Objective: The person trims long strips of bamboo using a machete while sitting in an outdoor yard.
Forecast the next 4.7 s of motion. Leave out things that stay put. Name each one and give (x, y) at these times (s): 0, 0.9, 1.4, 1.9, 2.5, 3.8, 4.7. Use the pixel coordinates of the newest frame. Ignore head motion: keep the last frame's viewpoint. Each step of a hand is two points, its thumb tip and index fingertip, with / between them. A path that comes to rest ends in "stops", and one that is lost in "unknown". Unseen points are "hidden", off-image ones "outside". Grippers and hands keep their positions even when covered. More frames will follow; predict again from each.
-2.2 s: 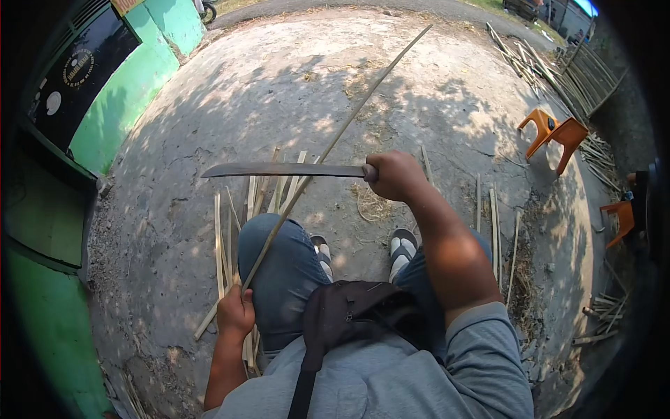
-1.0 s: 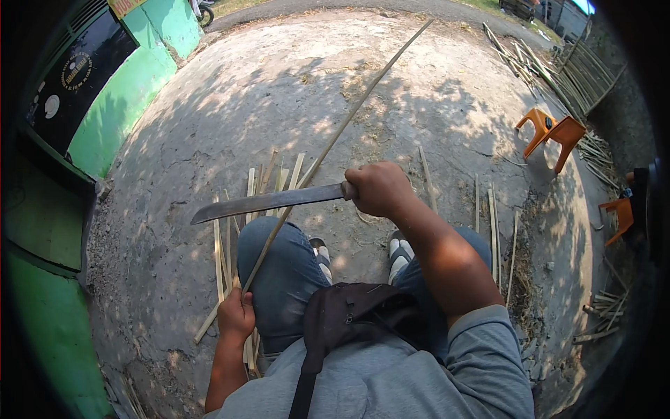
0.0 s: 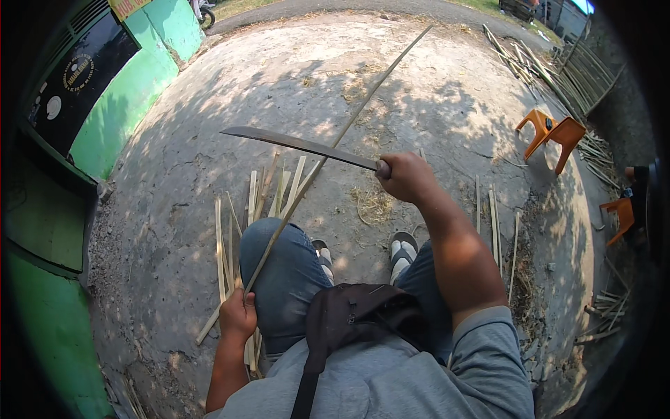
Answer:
machete: (312, 148) (280, 193) (310, 157) (307, 158) (305, 145) (278, 216) (279, 204)
long bamboo strip: (331, 150) (330, 154) (331, 168) (328, 170) (330, 158) (333, 155) (327, 154)
right hand: (381, 167)/(384, 168) (352, 195)/(356, 194) (374, 177)/(376, 177) (373, 172)/(374, 173) (371, 168)/(374, 169) (351, 198)/(356, 195) (354, 191)/(360, 191)

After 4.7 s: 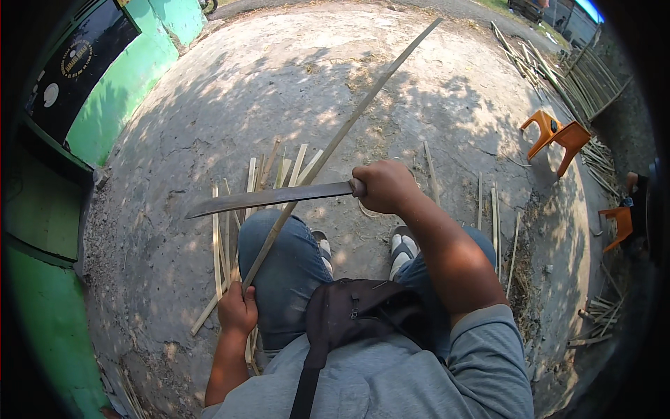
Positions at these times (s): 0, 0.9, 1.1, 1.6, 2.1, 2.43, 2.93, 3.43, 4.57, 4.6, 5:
machete: (281, 195) (309, 144) (293, 155) (309, 143) (279, 197) (311, 141) (286, 187) (283, 168) (308, 149) (307, 149) (282, 186)
right hand: (360, 184)/(366, 185) (381, 165)/(383, 166) (371, 174)/(375, 173) (378, 162)/(382, 166) (357, 188)/(362, 186) (380, 164)/(381, 167) (360, 179)/(367, 178) (364, 179)/(368, 178) (372, 170)/(376, 172) (373, 170)/(377, 171) (356, 184)/(363, 183)

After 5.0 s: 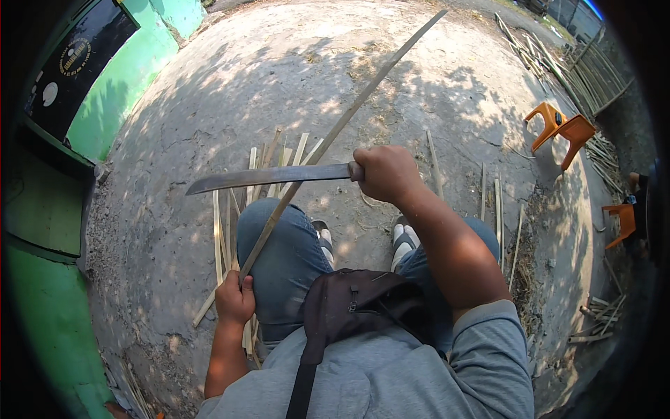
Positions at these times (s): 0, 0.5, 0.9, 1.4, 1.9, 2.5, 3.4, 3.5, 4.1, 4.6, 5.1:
machete: (281, 175) (280, 172) (342, 101) (282, 181) (275, 191) (284, 182) (281, 176) (284, 159) (292, 157) (275, 191) (271, 187)
long bamboo strip: (332, 135) (337, 137) (337, 146) (334, 130) (333, 128) (332, 126) (313, 128) (313, 125) (322, 130) (326, 127) (324, 137)
right hand: (356, 172)/(363, 171) (360, 173)/(365, 171) (389, 144)/(395, 147) (362, 172)/(368, 171) (355, 177)/(362, 175) (365, 174)/(369, 169) (361, 171)/(368, 172) (364, 167)/(371, 167) (373, 167)/(375, 167) (354, 181)/(358, 180) (351, 186)/(356, 186)

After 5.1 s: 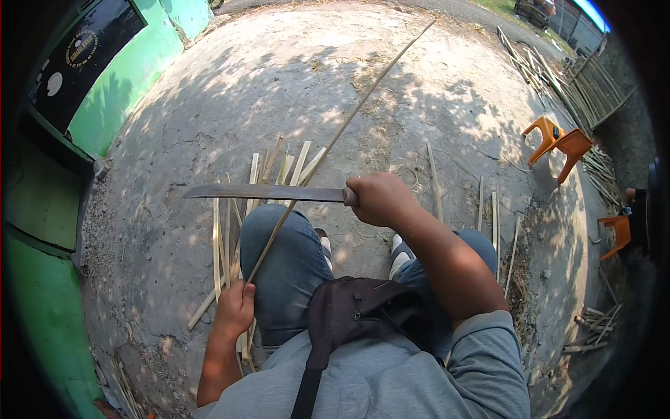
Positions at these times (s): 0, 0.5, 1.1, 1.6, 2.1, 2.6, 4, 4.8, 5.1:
machete: (277, 192) (288, 168) (281, 183) (297, 155) (289, 181) (280, 193) (283, 181) (293, 165) (288, 169)
right hand: (356, 193)/(361, 194) (361, 187)/(366, 187) (360, 194)/(362, 193) (369, 178)/(373, 177) (364, 183)/(372, 186) (356, 190)/(364, 190) (359, 182)/(368, 185) (369, 178)/(374, 179) (366, 172)/(372, 174)

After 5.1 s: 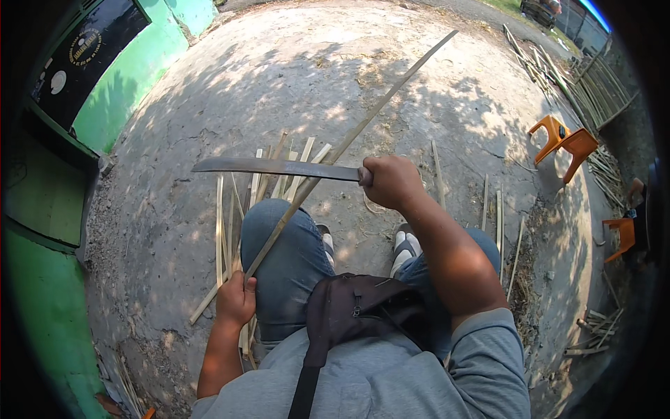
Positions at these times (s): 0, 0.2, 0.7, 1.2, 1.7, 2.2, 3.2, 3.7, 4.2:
machete: (289, 168) (297, 155) (299, 152) (302, 145) (288, 169) (279, 205) (281, 174) (310, 142) (305, 133)
long bamboo strip: (343, 146) (343, 147) (343, 149) (343, 145) (340, 137) (340, 138) (336, 131) (336, 136) (332, 128)
right hand: (367, 171)/(372, 173) (370, 172)/(374, 174) (372, 168)/(377, 170) (377, 165)/(381, 167) (367, 170)/(375, 173) (355, 190)/(364, 188) (363, 183)/(367, 181) (381, 165)/(384, 166) (379, 157)/(384, 160)

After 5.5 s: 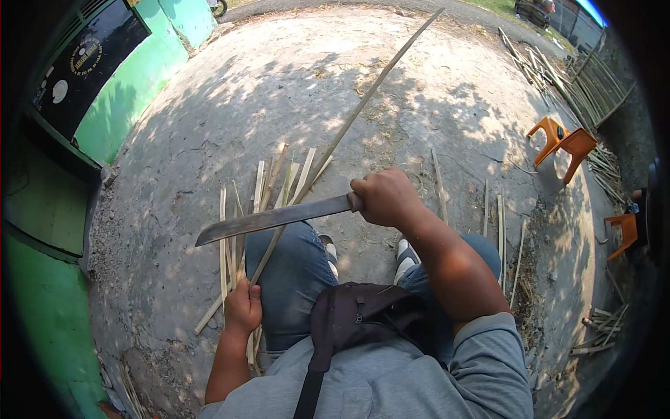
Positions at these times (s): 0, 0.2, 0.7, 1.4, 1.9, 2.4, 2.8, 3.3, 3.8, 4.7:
machete: (285, 215) (319, 133) (286, 224) (282, 218) (293, 182) (300, 171) (287, 191) (298, 180) (304, 168) (299, 171)
right hand: (360, 196)/(365, 194) (384, 168)/(389, 170) (359, 203)/(363, 200) (357, 200)/(363, 199) (368, 190)/(374, 192) (379, 180)/(383, 180) (368, 187)/(375, 185) (373, 185)/(379, 185) (381, 178)/(385, 180) (374, 186)/(377, 187)

